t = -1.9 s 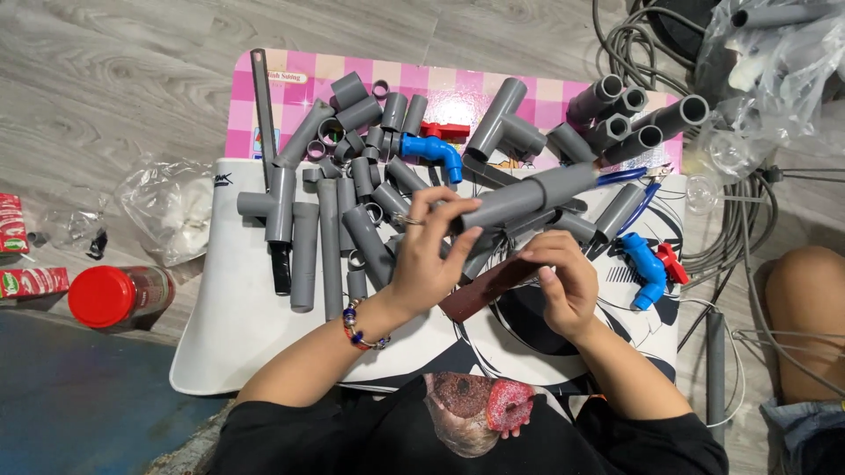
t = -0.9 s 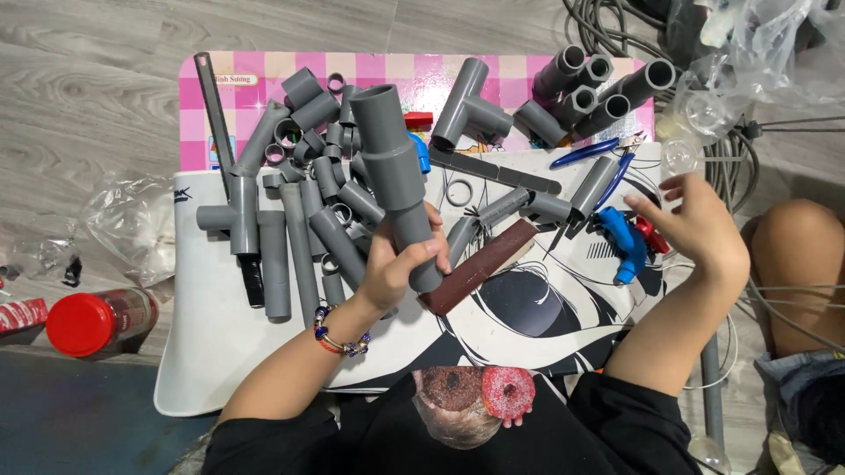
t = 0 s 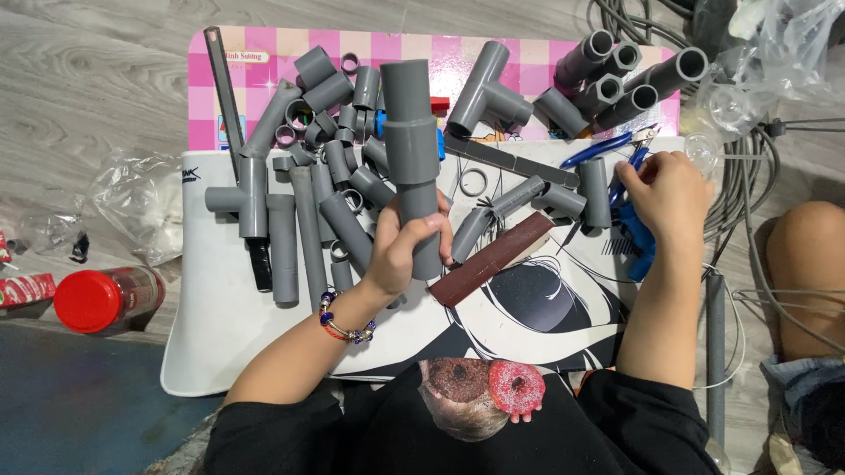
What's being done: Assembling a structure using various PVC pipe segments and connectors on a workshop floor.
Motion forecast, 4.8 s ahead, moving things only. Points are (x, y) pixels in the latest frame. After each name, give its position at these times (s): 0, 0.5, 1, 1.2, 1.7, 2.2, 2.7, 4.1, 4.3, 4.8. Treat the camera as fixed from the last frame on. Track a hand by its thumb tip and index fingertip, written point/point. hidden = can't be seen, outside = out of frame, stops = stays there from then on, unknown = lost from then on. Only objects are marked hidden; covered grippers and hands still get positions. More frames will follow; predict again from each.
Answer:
gray PVC pipe assembly with wide coupling: (413, 164) (457, 144) (472, 163) (464, 166) (445, 176) stops
blue-handled cutting pliers: (623, 152) (721, 152) (637, 174) (623, 184) (563, 188) (519, 216) (514, 231) (445, 267) (452, 253) (473, 260)
short wide gray PVC ring: (298, 113) (298, 113) (298, 113) (298, 113) (298, 113) (298, 113) (285, 106) (430, 246) stops
left hand: (432, 220)/(446, 205) (449, 227)/(421, 159) (445, 220)/(452, 170) (451, 220)/(455, 179) (291, 134)/(289, 117) (271, 148)/(287, 132) (277, 122)/(269, 109) (447, 264)/(438, 213) (446, 263)/(436, 212) (445, 261)/(430, 220)
right hand: (623, 166)/(644, 186) (719, 145)/(725, 137) (639, 170)/(629, 140) (630, 171)/(617, 139) (599, 176)/(583, 149) (617, 226)/(556, 189) (571, 235)/(523, 196) (491, 279)/(465, 246) (505, 257)/(482, 232) (590, 228)/(523, 265)

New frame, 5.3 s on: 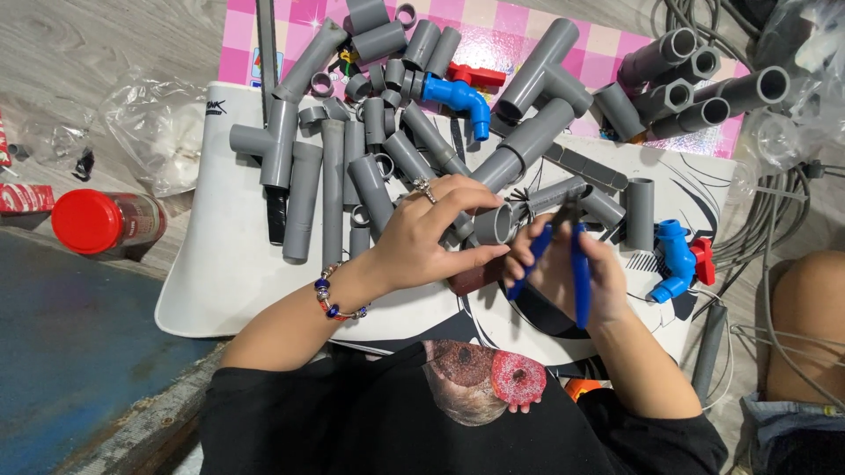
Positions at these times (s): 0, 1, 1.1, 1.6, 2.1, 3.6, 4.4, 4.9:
blue-handled cutting pliers: (558, 245) (524, 264) (521, 265) (522, 268) (521, 271) (481, 304) (480, 312) (476, 321)
short wide gray PVC ring: (492, 226) (497, 247) (497, 247) (499, 250) (502, 255) hidden hidden hidden
left hand: (505, 247)/(501, 203) (517, 273)/(506, 226) (517, 272)/(507, 226) (517, 271)/(506, 228) (514, 274)/(509, 233) (504, 248)/(478, 232) (514, 273)/(498, 253) (494, 265)/(485, 257)
right hand: (588, 236)/(533, 229) (531, 271)/(502, 256) (528, 272)/(500, 256) (526, 271)/(496, 257) (524, 273)/(498, 260) (458, 305)/(463, 311) (456, 317)/(462, 329) (451, 320)/(458, 331)

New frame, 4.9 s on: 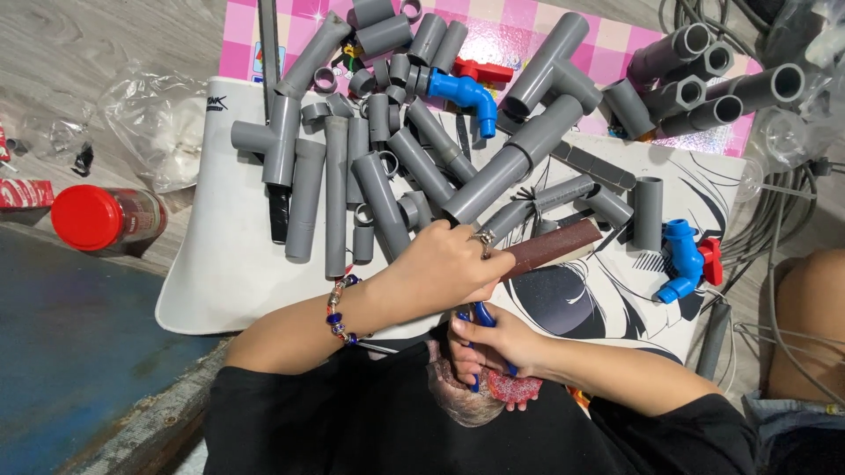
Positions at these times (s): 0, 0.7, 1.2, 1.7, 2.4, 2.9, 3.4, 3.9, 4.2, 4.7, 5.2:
blue-handled cutting pliers: (478, 319) (476, 322) (476, 320) (474, 321) (475, 318) (503, 322) (566, 279) (538, 294) stops
left hand: (497, 265)/(488, 256) (486, 264)/(483, 262) (487, 266)/(484, 259) (486, 266)/(478, 258) (487, 258)/(485, 251) (508, 265)/(518, 223) (508, 273)/(513, 221) (511, 285)/(506, 237) stops
right hand: (453, 318)/(460, 329) (454, 320)/(470, 341) (453, 314)/(467, 337) (446, 322)/(470, 343) (445, 322)/(470, 339) (516, 351)/(473, 335) (538, 329)/(527, 257) (517, 313)/(509, 258) (521, 309)/(506, 266) (523, 308)/(508, 267) (520, 310)/(500, 269)

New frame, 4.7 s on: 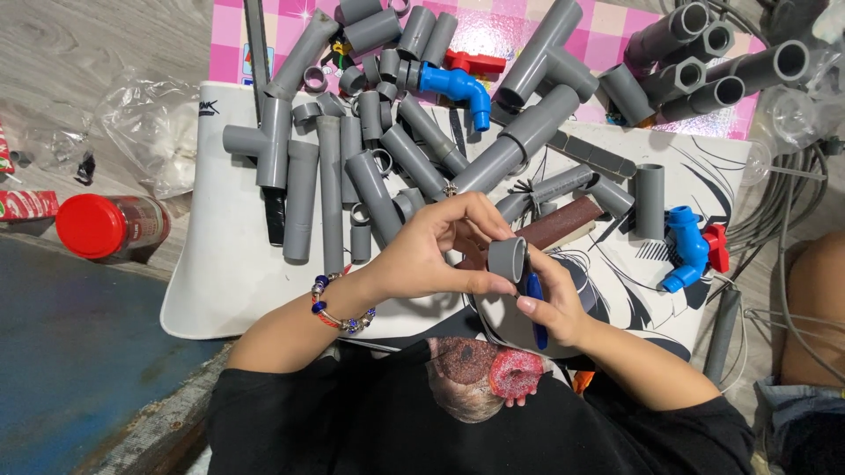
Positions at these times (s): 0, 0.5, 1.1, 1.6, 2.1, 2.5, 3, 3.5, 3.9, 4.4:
blue-handled cutting pliers: (532, 286) (531, 289) (528, 289) (527, 288) (520, 285) (519, 282) (522, 282) (524, 282) (509, 289) (480, 308)
left hand: (505, 287)/(497, 239) (504, 283)/(500, 234) (505, 284)/(502, 235) (505, 285)/(502, 237) (506, 281)/(500, 234) (501, 275)/(493, 230) (502, 282)/(497, 236) (503, 284)/(497, 237) (515, 273)/(492, 237) (510, 241)/(477, 240)
right hand: (518, 306)/(503, 265) (516, 308)/(496, 267) (520, 308)/(497, 259) (515, 306)/(494, 257) (507, 291)/(489, 266) (515, 287)/(485, 260) (520, 290)/(495, 249) (516, 291)/(496, 252) (500, 291)/(471, 277) (487, 272)/(450, 298)

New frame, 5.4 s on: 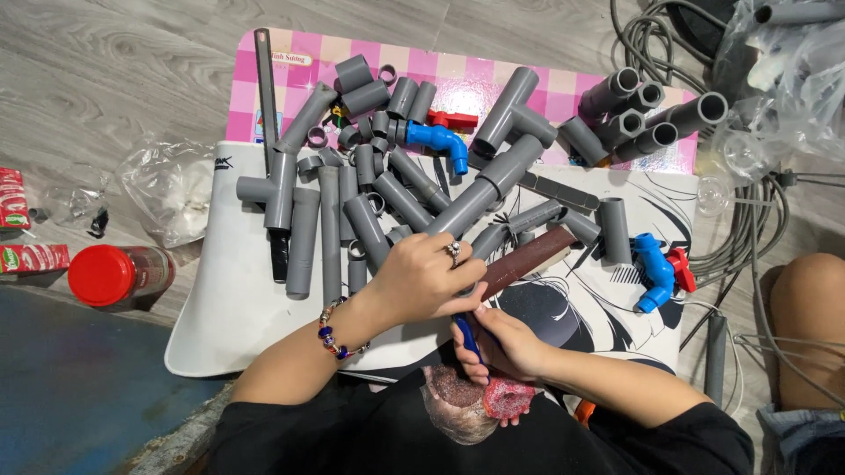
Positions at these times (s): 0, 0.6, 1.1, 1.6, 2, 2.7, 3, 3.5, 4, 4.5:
blue-handled cutting pliers: (466, 327) (471, 329) (495, 309) (508, 305) (503, 308) (507, 310) (505, 306) (501, 298) (510, 304) (510, 305)
short wide gray PVC ring: hidden hidden (461, 253) (482, 284) (483, 286) (488, 290) (486, 283) (479, 280) (477, 290) (479, 297)
left hand: (492, 279)/(467, 272) (479, 273)/(465, 264) (478, 271)/(463, 242) (498, 306)/(484, 270) (494, 307)/(487, 278) (495, 309)/(488, 291) (500, 303)/(488, 279) (494, 303)/(480, 267) (498, 315)/(471, 278) (492, 318)/(478, 293)
right hand: (480, 298)/(459, 339) (475, 294)/(460, 338) (510, 303)/(479, 323) (511, 307)/(483, 272) (508, 317)/(475, 283) (509, 317)/(478, 296) (502, 312)/(472, 314) (503, 299)/(469, 282) (507, 319)/(496, 275) (512, 319)/(491, 282)

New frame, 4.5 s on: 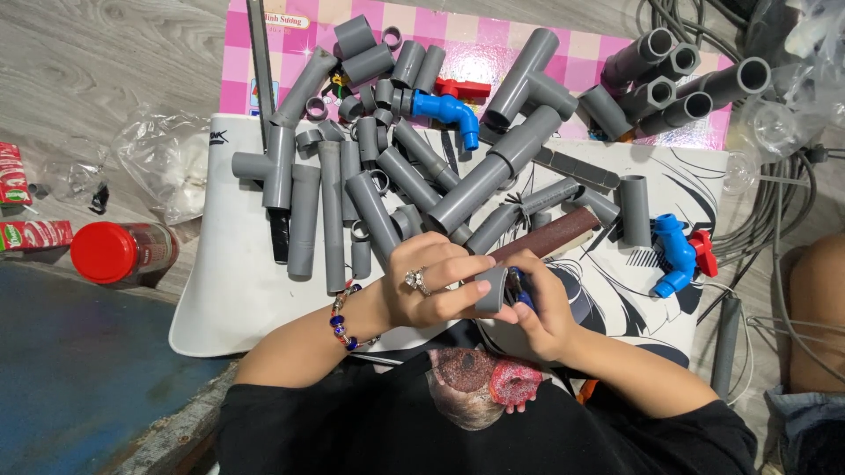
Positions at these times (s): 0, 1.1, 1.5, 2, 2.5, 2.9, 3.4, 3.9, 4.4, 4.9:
blue-handled cutting pliers: (520, 294) (538, 283) (520, 287) stops
short wide gray PVC ring: (490, 290) (487, 279) (495, 280) (495, 276) stops
left hand: (503, 312)/(489, 287) (507, 300)/(483, 271) (509, 299)/(489, 272) (506, 298)/(489, 268) (509, 293)/(496, 268) (509, 291)/(495, 269) (502, 294)/(498, 273) (508, 300)/(490, 267) (508, 296)/(491, 269) (508, 290)/(495, 266)
right hand: (522, 309)/(500, 269) (534, 296)/(511, 273) (525, 298)/(497, 273) (527, 296)/(496, 273) (527, 296)/(494, 270) (527, 297)/(492, 269) (521, 295)/(489, 271) stops

